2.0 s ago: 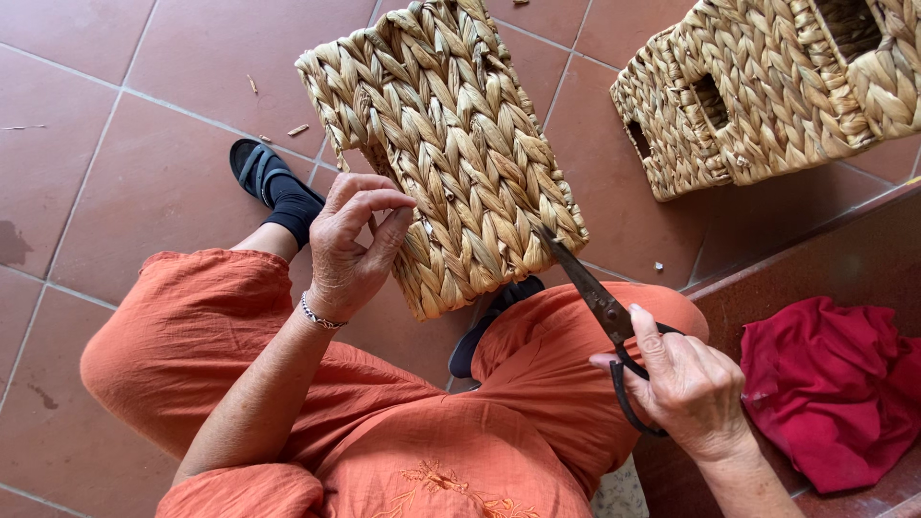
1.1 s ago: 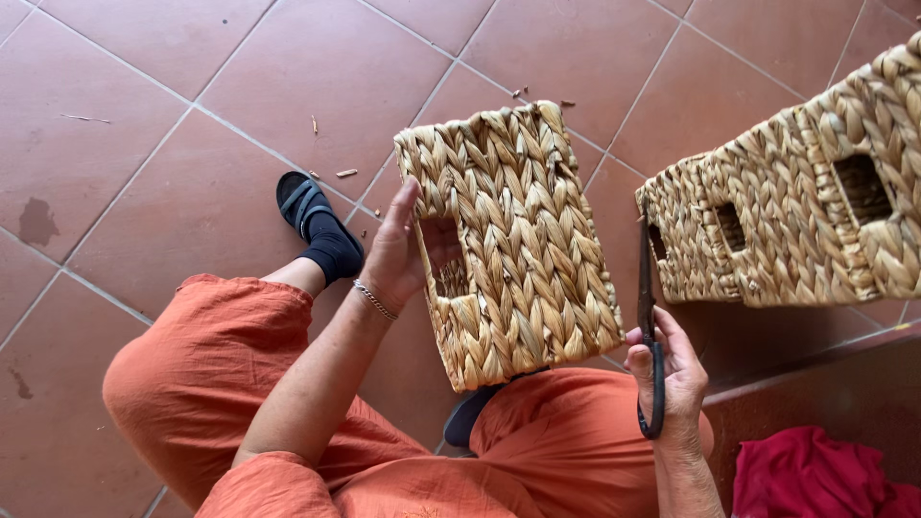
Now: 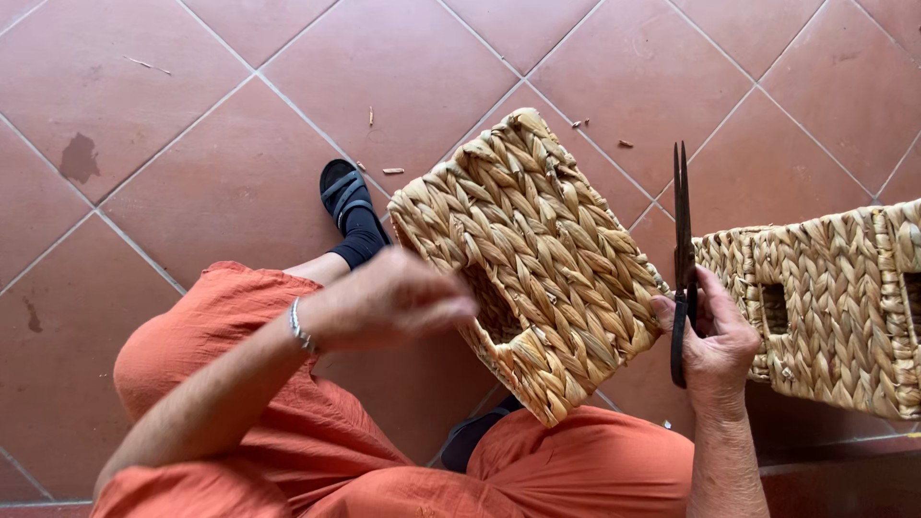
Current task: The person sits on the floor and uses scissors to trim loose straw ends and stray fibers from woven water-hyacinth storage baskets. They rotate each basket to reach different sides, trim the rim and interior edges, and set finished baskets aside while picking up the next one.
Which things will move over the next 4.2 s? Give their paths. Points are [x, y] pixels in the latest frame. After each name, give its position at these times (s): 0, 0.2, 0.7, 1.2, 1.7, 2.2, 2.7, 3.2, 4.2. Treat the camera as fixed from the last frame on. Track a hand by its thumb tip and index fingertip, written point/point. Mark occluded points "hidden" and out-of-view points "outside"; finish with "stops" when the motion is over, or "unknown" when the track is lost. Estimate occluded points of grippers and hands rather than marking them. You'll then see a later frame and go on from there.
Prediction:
woven water-hyacinth basket: [530, 266] [536, 276] [538, 290] [528, 286] [531, 273] [534, 278] [532, 279] [530, 280] [544, 277]
black-handled scissors: [684, 270] [687, 274] [680, 284] [621, 254] [665, 262] [634, 271] [605, 251] [596, 248] [717, 291]
left hand: [459, 316]/[456, 315] [538, 188]/[569, 184] [555, 154]/[561, 163] [582, 147]/[570, 148] [489, 51]/[503, 41] [534, 172]/[534, 172] [534, 143]/[529, 144] [547, 138]/[539, 140] [517, 147]/[502, 165]
right hand: [660, 302]/[693, 268] [664, 312]/[698, 275] [654, 328]/[704, 282] [605, 294]/[644, 236] [642, 308]/[684, 245] [623, 326]/[660, 259] [592, 299]/[627, 233] [584, 289]/[620, 227] [695, 328]/[724, 305]

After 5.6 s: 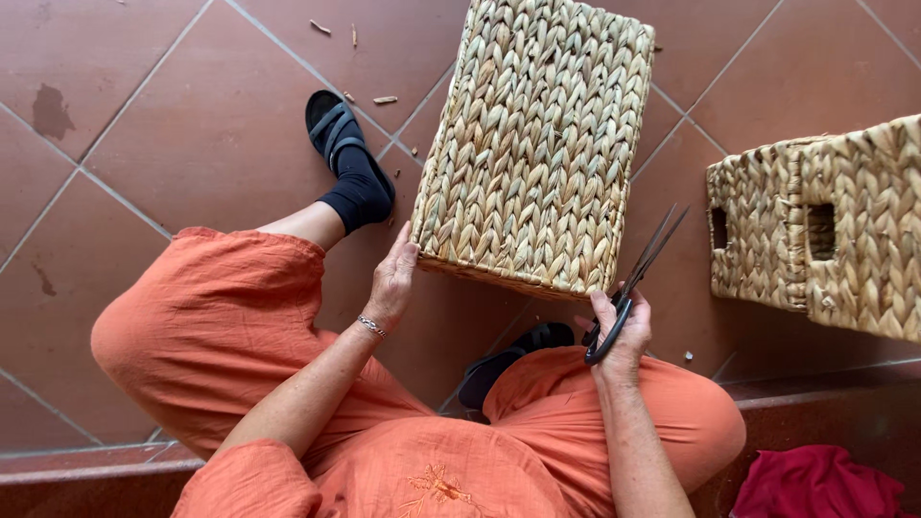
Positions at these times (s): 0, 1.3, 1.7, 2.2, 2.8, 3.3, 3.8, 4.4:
woven water-hyacinth basket: [535, 144] [524, 163] [519, 171] [523, 172] stops
black-handled scissors: [627, 291] [611, 255] [603, 211] [601, 209] [602, 203] [575, 198] [548, 173] [543, 172]
left hand: [412, 244]/[410, 222] [456, 174]/[424, 133] [458, 176]/[421, 135] [460, 183]/[424, 142] [483, 131]/[473, 113] [505, 109]/[497, 107] [504, 107]/[518, 93] [514, 109]/[522, 88]
right hand: [598, 294]/[621, 285] [588, 271]/[625, 247] [588, 244]/[620, 208] [592, 244]/[619, 205] [583, 238]/[617, 202] [557, 229]/[593, 193] [534, 208]/[570, 166] [528, 203]/[564, 164]

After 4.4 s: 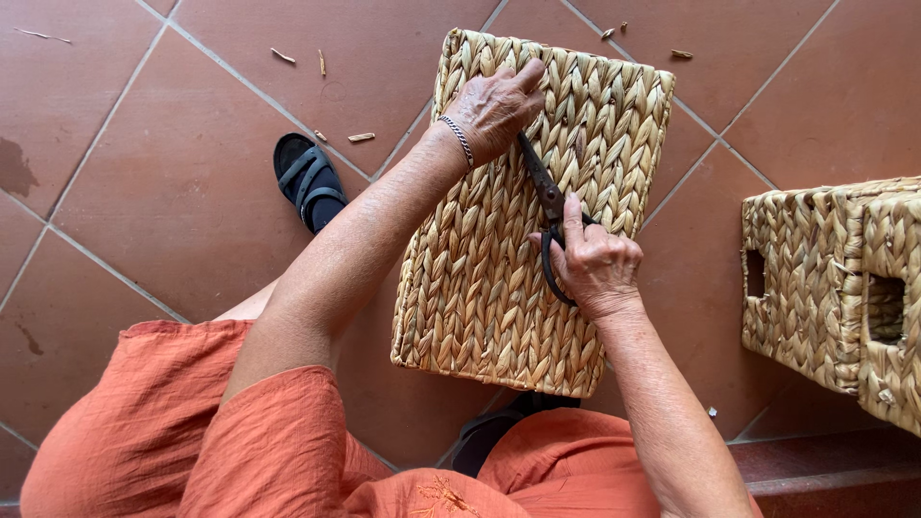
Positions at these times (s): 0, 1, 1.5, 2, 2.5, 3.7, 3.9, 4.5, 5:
woven water-hyacinth basket: [527, 213] [539, 212] [563, 194] [597, 174] [578, 228] [580, 288] [583, 287] [596, 306] [575, 318]
black-handled scissors: [550, 201] [693, 186] [758, 187] [696, 314] [756, 333] [696, 369] [705, 387] [704, 430] [678, 474]
left hand: [517, 126]/[526, 102] [463, 108]/[445, 107] [445, 78]/[433, 42] [388, 226]/[383, 147] [398, 284]/[396, 222] [438, 321]/[426, 264] [447, 329]/[425, 263] [487, 328]/[465, 287] [416, 350]/[465, 284]
right hand: [533, 235]/[573, 192] [682, 210]/[684, 194] [760, 220]/[731, 197] [726, 304]/[696, 263] [743, 374]/[727, 312] [689, 385]/[684, 334] [717, 393]/[704, 335] [754, 432]/[712, 361] [696, 472]/[663, 395]

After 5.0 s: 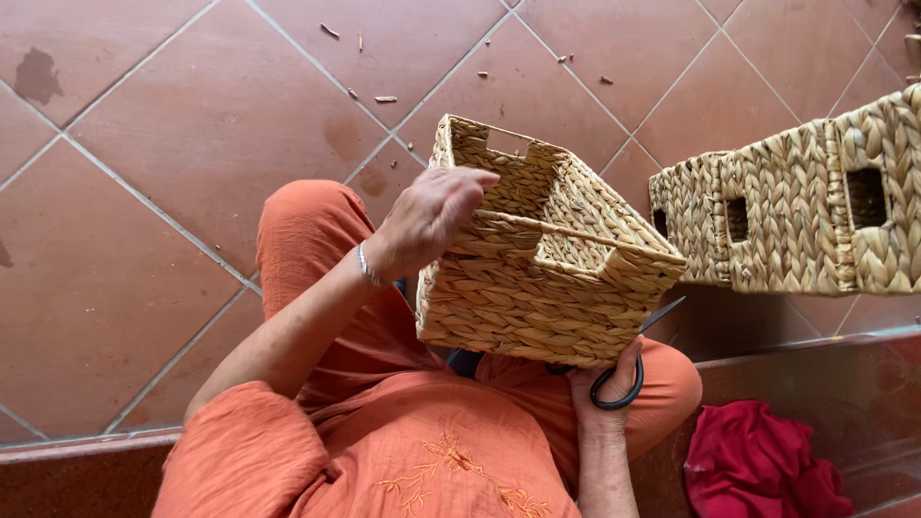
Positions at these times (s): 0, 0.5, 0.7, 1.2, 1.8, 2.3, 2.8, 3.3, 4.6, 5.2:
woven water-hyacinth basket: [547, 245] [530, 252] [540, 217] [492, 182] [499, 201] [499, 201] [499, 201] [499, 201] [488, 220] [488, 218]
black-handled scissors: [626, 363] [612, 365] [606, 346] [642, 283] [636, 294] [604, 340] [590, 341] [569, 334] [445, 308] [455, 298]
left hand: [470, 195]/[490, 175] [513, 253]/[462, 254] [515, 253]/[465, 248] [463, 325]/[444, 316] [423, 249]/[427, 248] [499, 306]/[501, 305] [521, 330]/[517, 328] [521, 335]/[528, 324] [385, 242]/[387, 233] [387, 242]/[390, 231]
right hand: [640, 347]/[608, 313] [613, 362]/[594, 333] [600, 342]/[593, 321] [658, 298]/[626, 285] [647, 305]/[621, 299] [604, 382]/[623, 336] [592, 380]/[606, 335] [565, 362]/[594, 346] [447, 328]/[447, 305] [452, 303]/[443, 306]

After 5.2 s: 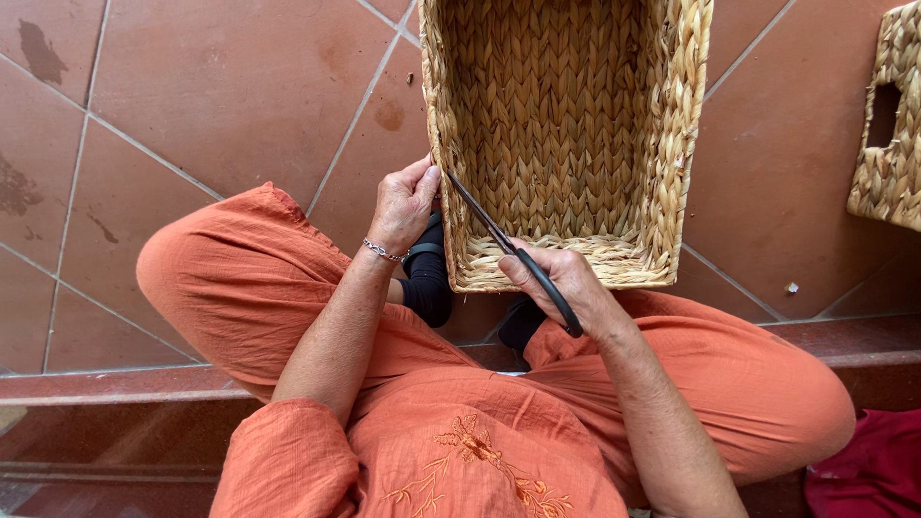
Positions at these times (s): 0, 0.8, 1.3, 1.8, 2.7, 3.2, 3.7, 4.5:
woven water-hyacinth basket: [561, 132] [560, 109] [559, 106] [560, 94] [565, 138] [562, 122] stops
black-handled scissors: [511, 250] [536, 234] [495, 143] [491, 143] [777, 246] [683, 281] [662, 288] [633, 284]
left hand: [438, 169]/[444, 150] [436, 82]/[412, 68] [427, 42]/[434, 21] [434, 50]/[433, 24] [441, 96]/[437, 63] [572, 239]/[577, 242] [589, 259]/[589, 252] [592, 256]/[604, 246]
right hand: [503, 262]/[499, 256] [535, 257]/[532, 230] [488, 168]/[496, 141] [472, 167]/[490, 164] [740, 269]/[748, 271] [682, 330]/[710, 272] [660, 339]/[689, 286] [637, 306]/[660, 289]

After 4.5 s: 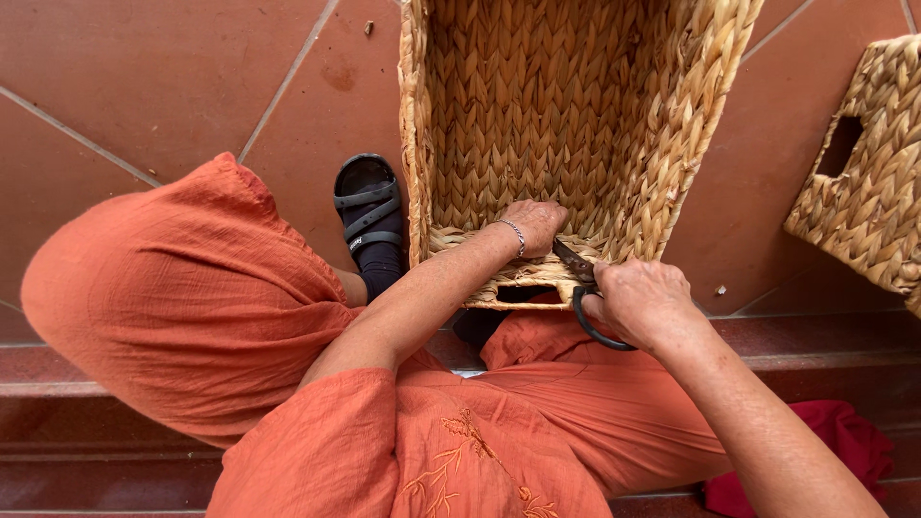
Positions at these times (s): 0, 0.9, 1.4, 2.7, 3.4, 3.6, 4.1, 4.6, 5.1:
black-handled scissors: [584, 276] [613, 270] [615, 252] [612, 238] [613, 227] [613, 230] [670, 307] [628, 281] [611, 266]
left hand: [543, 236]/[555, 225] [597, 192]/[595, 190] [592, 178]/[592, 175] [600, 172]/[596, 177] [598, 174]/[598, 170] [596, 174]/[596, 170] [572, 135]/[571, 109] [570, 237]/[579, 235] [582, 245]/[585, 231]
right hand: [587, 299]/[608, 283] [656, 264]/[594, 289] [650, 233]/[602, 264] [617, 227]/[604, 253] [628, 214]/[596, 236] [625, 218]/[593, 239] [650, 338]/[672, 302] [628, 334]/[659, 296] [612, 305]/[648, 292]

